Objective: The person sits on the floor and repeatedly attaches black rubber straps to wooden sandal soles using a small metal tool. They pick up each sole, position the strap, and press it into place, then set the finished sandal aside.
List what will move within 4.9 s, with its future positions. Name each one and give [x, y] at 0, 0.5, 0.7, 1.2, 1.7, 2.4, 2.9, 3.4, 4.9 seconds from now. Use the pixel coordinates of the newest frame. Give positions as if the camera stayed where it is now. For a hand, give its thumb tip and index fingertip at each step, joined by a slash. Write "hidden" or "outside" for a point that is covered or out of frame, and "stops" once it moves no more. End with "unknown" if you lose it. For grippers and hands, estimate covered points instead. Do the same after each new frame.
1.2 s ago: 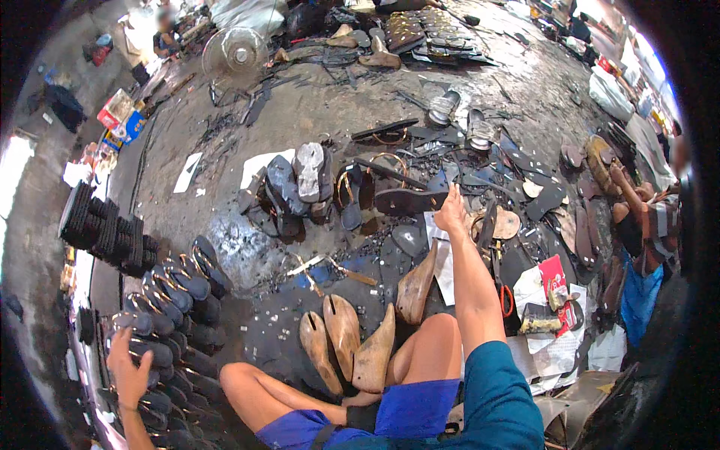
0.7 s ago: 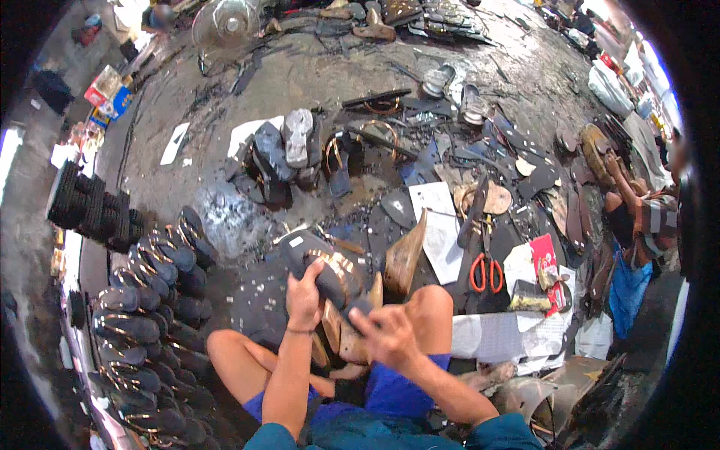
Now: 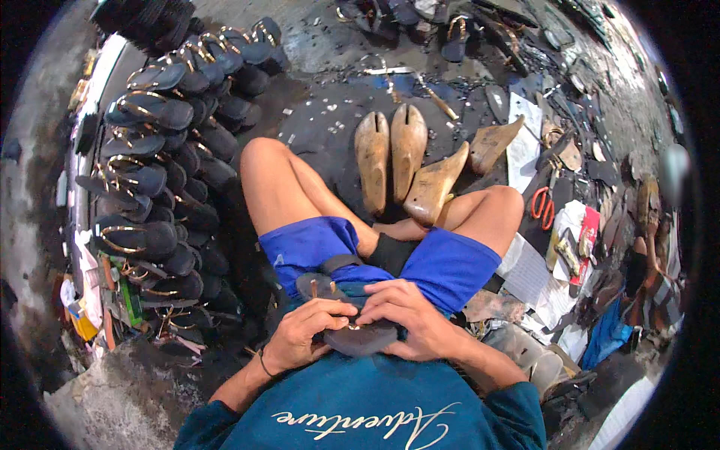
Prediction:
black sandal with gold strap: [347, 321] [335, 252] [340, 233] [322, 209] [314, 201] [313, 204] [330, 256] [330, 218] [419, 229]
wooden shoe last: [493, 144] [493, 144] [518, 150] [347, 259] [313, 219] [322, 235] [305, 308] [322, 279] hidden
left hand: [342, 338]/[345, 322] [343, 262]/[352, 233] [347, 240]/[360, 220] [287, 204]/[340, 194] [287, 196]/[328, 182] [268, 222]/[306, 179] [297, 292]/[343, 231] [307, 330]/[300, 194] [362, 296]/[367, 234]
right hand: [376, 347]/[364, 323] [461, 133]/[508, 137] [501, 149]/[511, 150] [359, 301]/[378, 259] [327, 257]/[349, 211] [334, 289]/[368, 227] [356, 307]/[327, 310] [372, 304]/[373, 267] [414, 306]/[417, 232]

